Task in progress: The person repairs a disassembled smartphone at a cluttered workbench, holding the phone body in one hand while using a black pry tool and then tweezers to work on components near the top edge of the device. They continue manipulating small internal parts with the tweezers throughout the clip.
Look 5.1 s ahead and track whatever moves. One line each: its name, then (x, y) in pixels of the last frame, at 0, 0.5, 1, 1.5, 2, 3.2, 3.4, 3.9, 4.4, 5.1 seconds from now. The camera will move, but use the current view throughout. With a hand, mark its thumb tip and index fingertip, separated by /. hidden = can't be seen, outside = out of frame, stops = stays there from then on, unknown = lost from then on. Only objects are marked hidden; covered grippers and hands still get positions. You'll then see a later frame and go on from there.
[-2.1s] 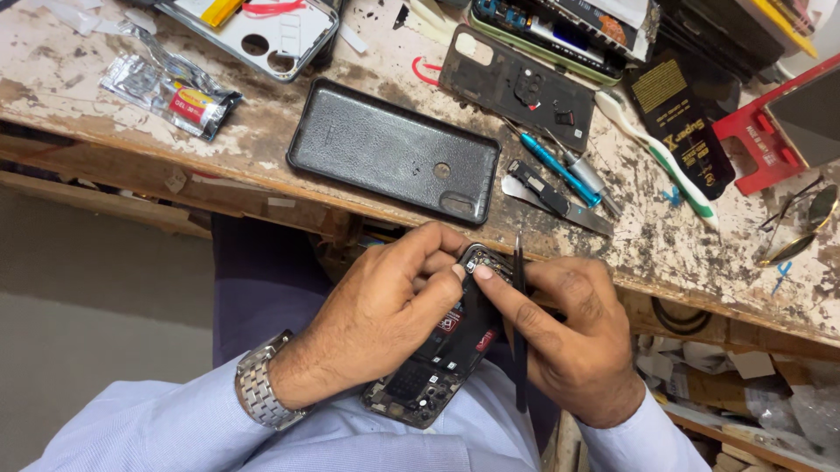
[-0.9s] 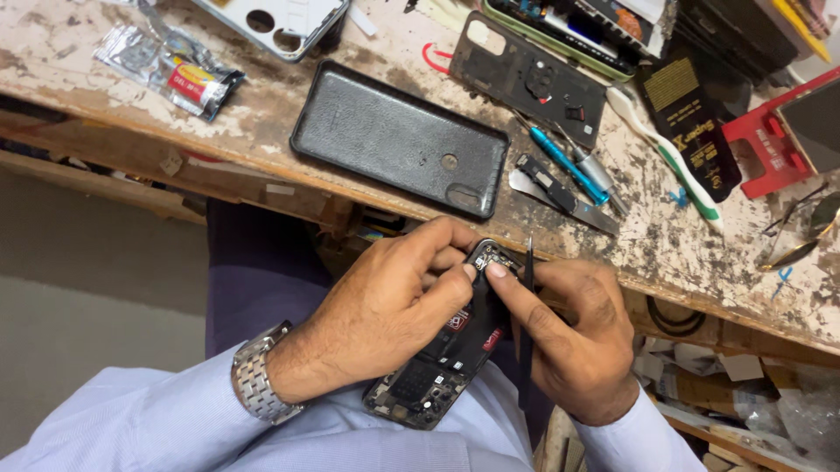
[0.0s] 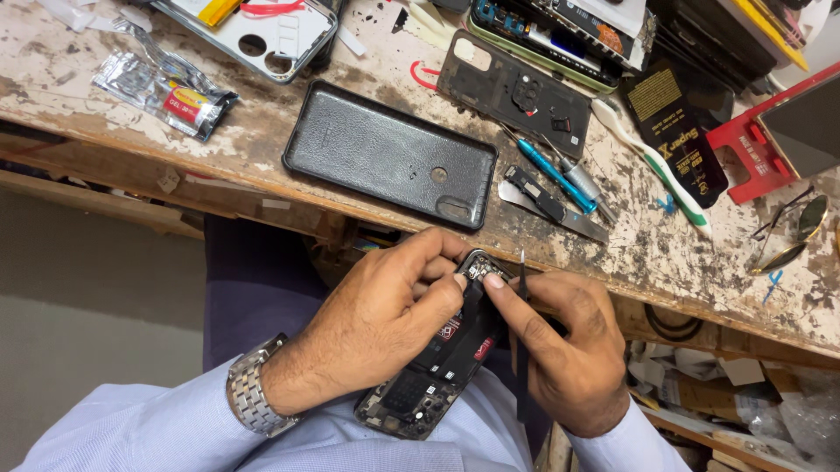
opened black smartphone body: (438, 346) (439, 339) (441, 346) (444, 352) (441, 353) (437, 359) (438, 356) (438, 351) (436, 355) (427, 360)
black tweezers: (522, 336) (516, 330) (526, 332) (532, 338) (534, 345) (529, 348) (528, 346) (522, 343) (516, 344) (509, 354)
left hand: (457, 284)/(473, 263) (458, 279)/(470, 261) (468, 283)/(478, 269) (472, 297)/(483, 270) (467, 298)/(480, 274) (475, 299)/(477, 277) (476, 299)/(475, 275) (471, 293)/(477, 270) (471, 293)/(475, 274) (468, 285)/(467, 279)
right hand: (504, 318)/(490, 281) (501, 311)/(489, 274) (502, 320)/(494, 280) (497, 332)/(501, 286) (502, 340)/(496, 296) (502, 330)/(495, 298) (498, 330)/(499, 290) (493, 328)/(495, 279) (496, 324)/(490, 285) (494, 322)/(486, 287)

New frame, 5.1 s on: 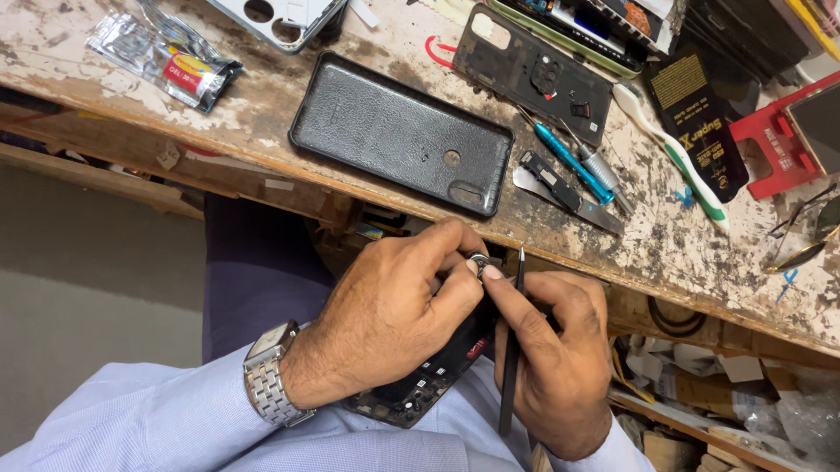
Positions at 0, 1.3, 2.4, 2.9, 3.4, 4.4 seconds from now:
black tweezers: (512, 341) (508, 343) (508, 354) (520, 352) (512, 349) (538, 343)
left hand: (472, 268)/(472, 263) (463, 274)/(469, 257) (457, 277)/(461, 265) (457, 286)/(475, 265) (460, 272)/(463, 265) (465, 303)/(487, 250)
right hand: (497, 308)/(491, 271) (494, 301)/(496, 274) (492, 315)/(490, 289) (493, 309)/(495, 288) (486, 305)/(489, 284) (506, 291)/(518, 285)

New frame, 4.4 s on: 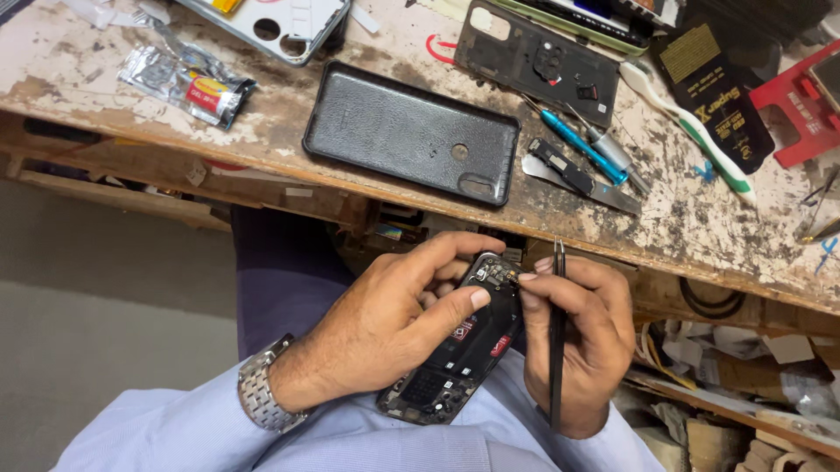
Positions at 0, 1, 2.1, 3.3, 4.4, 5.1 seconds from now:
black tweezers: (556, 336) (557, 342) (569, 347) (574, 342) (557, 333) (549, 336)
left hand: (478, 299)/(497, 245) (473, 296)/(498, 242) (475, 288)/(478, 270) (479, 293)/(480, 267) (473, 289)/(492, 233) (474, 285)/(492, 239)
right hand: (521, 285)/(532, 278) (526, 288)/(535, 279) (528, 293)/(543, 291) (531, 289)/(547, 289) (524, 282)/(532, 274) (514, 286)/(533, 277)

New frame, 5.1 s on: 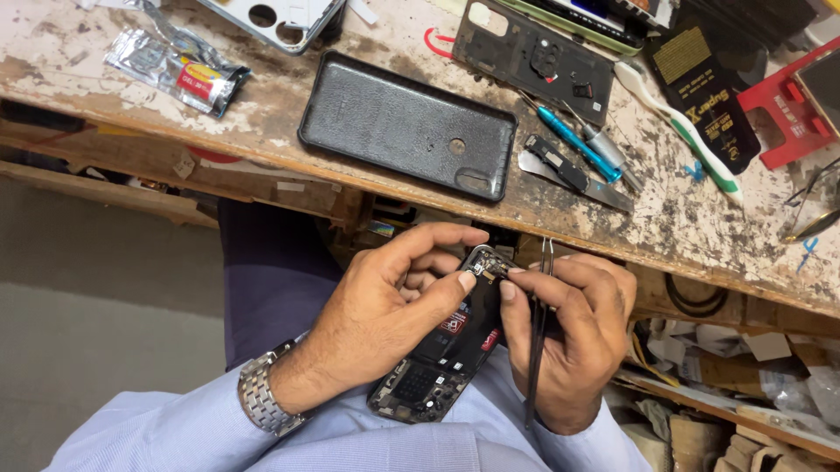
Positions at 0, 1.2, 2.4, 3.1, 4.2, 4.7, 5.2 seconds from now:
opened black smartphone body: (445, 336) (438, 340) (446, 340) (461, 347) (461, 352) (459, 356) (460, 360)
black tweezers: (538, 333) (529, 335) (545, 342) (563, 354) (560, 353) (563, 357) (586, 356)
left hand: (465, 282)/(483, 236) (452, 260)/(467, 243) (454, 275)/(478, 246) (476, 298)/(498, 251) (482, 303)/(502, 256) (486, 307)/(503, 264) (493, 286)/(489, 274)
right hand: (504, 284)/(523, 275) (504, 287)/(514, 274) (508, 290)/(520, 277) (531, 303)/(543, 292) (513, 304)/(536, 279) (518, 307)/(530, 284) (528, 312)/(537, 286)

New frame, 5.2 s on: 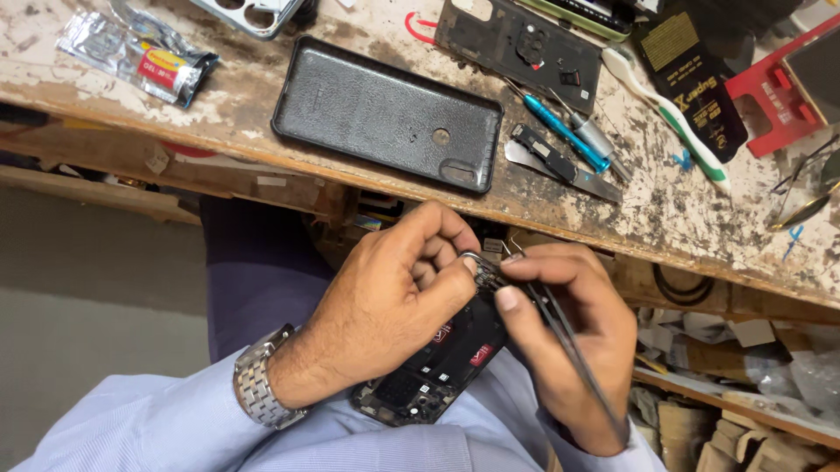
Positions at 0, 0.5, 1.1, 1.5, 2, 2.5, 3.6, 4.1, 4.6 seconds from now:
opened black smartphone body: (436, 344) (433, 354) (430, 347) (422, 348) (424, 350) (426, 346) (423, 343) (418, 345) (413, 343)
black tweezers: (562, 336) (574, 329) (566, 333) (523, 336) (524, 336) (532, 337) (535, 328) (529, 320) (528, 313)
left hand: (468, 269)/(464, 257) (470, 292)/(459, 269) (438, 269)/(457, 253) (433, 276)/(452, 256) (437, 292)/(455, 256) (440, 289)/(460, 250) (433, 281)/(448, 240) (430, 280)/(444, 239) (427, 274)/(440, 239)
right hand: (504, 294)/(513, 267) (487, 296)/(487, 269) (516, 287)/(520, 267) (479, 304)/(483, 282) (481, 303)/(492, 281) (486, 300)/(497, 278) (479, 291)/(501, 278) (475, 287)/(498, 282) (467, 288)/(489, 270)

